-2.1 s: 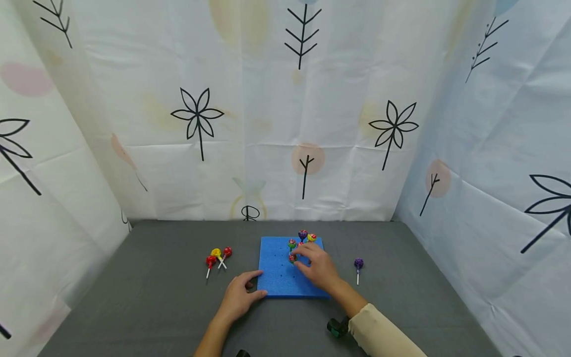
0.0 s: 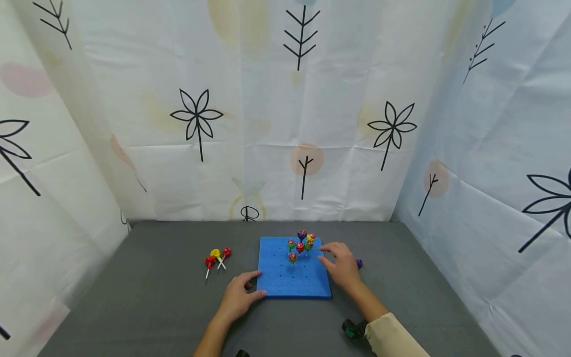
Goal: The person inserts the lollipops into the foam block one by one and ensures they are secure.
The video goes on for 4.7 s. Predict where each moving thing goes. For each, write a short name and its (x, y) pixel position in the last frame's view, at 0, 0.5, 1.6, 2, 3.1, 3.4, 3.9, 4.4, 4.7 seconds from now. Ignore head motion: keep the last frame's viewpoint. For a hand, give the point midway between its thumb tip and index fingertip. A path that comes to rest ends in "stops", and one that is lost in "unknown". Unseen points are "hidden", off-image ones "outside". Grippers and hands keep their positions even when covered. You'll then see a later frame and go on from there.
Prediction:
purple lollipop: (360, 264) hidden (358, 263) (358, 264) (357, 265) (356, 266) (350, 263) (341, 260) (339, 259)
right hand: (319, 255) (336, 258) (354, 259) (356, 262) (355, 266) (354, 265) (349, 261) (340, 258) (336, 258)

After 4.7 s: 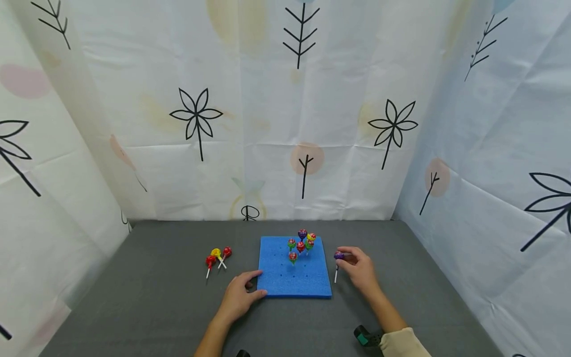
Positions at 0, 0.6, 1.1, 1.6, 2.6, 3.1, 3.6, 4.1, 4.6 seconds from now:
purple lollipop: (339, 259) (327, 256) (316, 252) (305, 254) (296, 261) (295, 261) stops
right hand: (337, 257) (326, 253) (315, 250) (305, 251) (292, 261) (292, 262) (291, 264) stops

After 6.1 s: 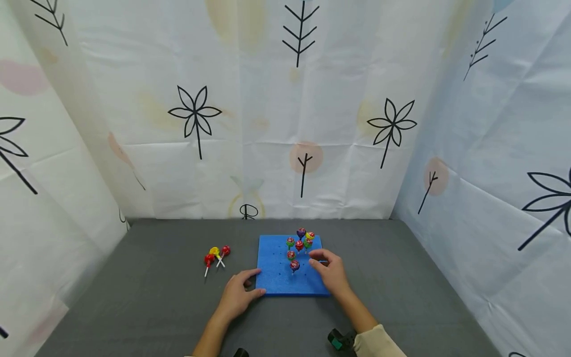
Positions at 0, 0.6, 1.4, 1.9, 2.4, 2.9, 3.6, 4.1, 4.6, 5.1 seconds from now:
left hand: (262, 283) (261, 282) (261, 282) (262, 282) (261, 285) (259, 287) (245, 266) (230, 247) stops
right hand: (309, 258) (320, 261) (320, 269) stops

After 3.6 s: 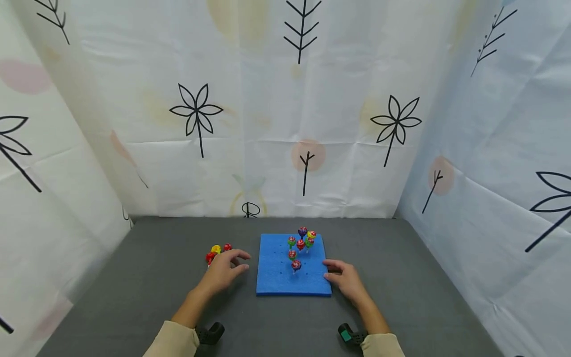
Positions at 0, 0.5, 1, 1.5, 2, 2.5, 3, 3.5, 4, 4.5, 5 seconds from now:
red lollipop: (227, 247) (227, 246) (226, 245) (230, 249) (229, 247) (228, 249) (229, 244) (240, 238) (247, 238) (252, 239) (258, 239)
left hand: (246, 265) (231, 246) (227, 248) (230, 249) (230, 250) (228, 251) (229, 244) (237, 238) (244, 237) (250, 240) (255, 240)

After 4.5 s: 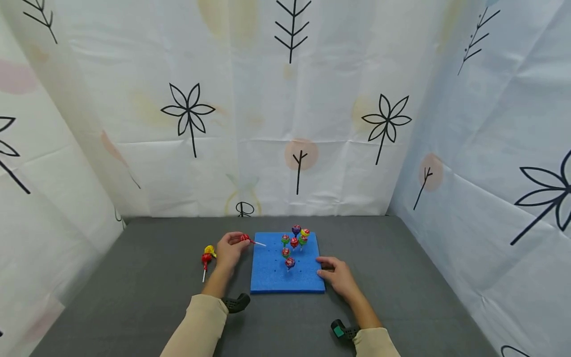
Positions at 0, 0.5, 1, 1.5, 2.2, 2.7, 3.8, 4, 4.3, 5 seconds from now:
red lollipop: (245, 238) (252, 238) (256, 236) (264, 232) (273, 232) stops
left hand: (244, 239) (249, 239) (253, 235) (264, 232) (271, 235) (272, 236) (256, 227) (253, 226) (246, 225) (223, 235)

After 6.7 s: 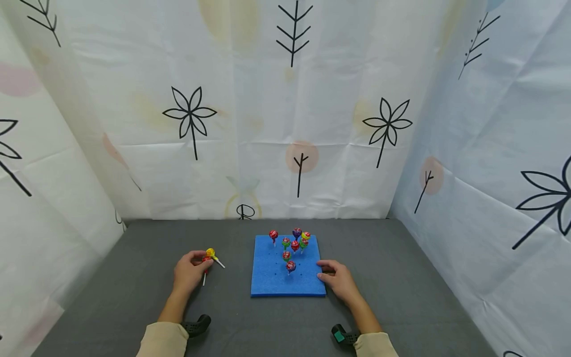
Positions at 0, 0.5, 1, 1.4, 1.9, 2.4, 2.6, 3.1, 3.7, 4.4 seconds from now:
red lollipop with long wrapper: (206, 261) (207, 261) (208, 260) (209, 258) (212, 257) (221, 248) (226, 248) (240, 250) (251, 251) (260, 249)
left hand: (205, 259) (206, 261) (207, 261) (206, 258) (206, 253) (216, 247) (223, 246) (237, 249) (247, 250) (257, 249)

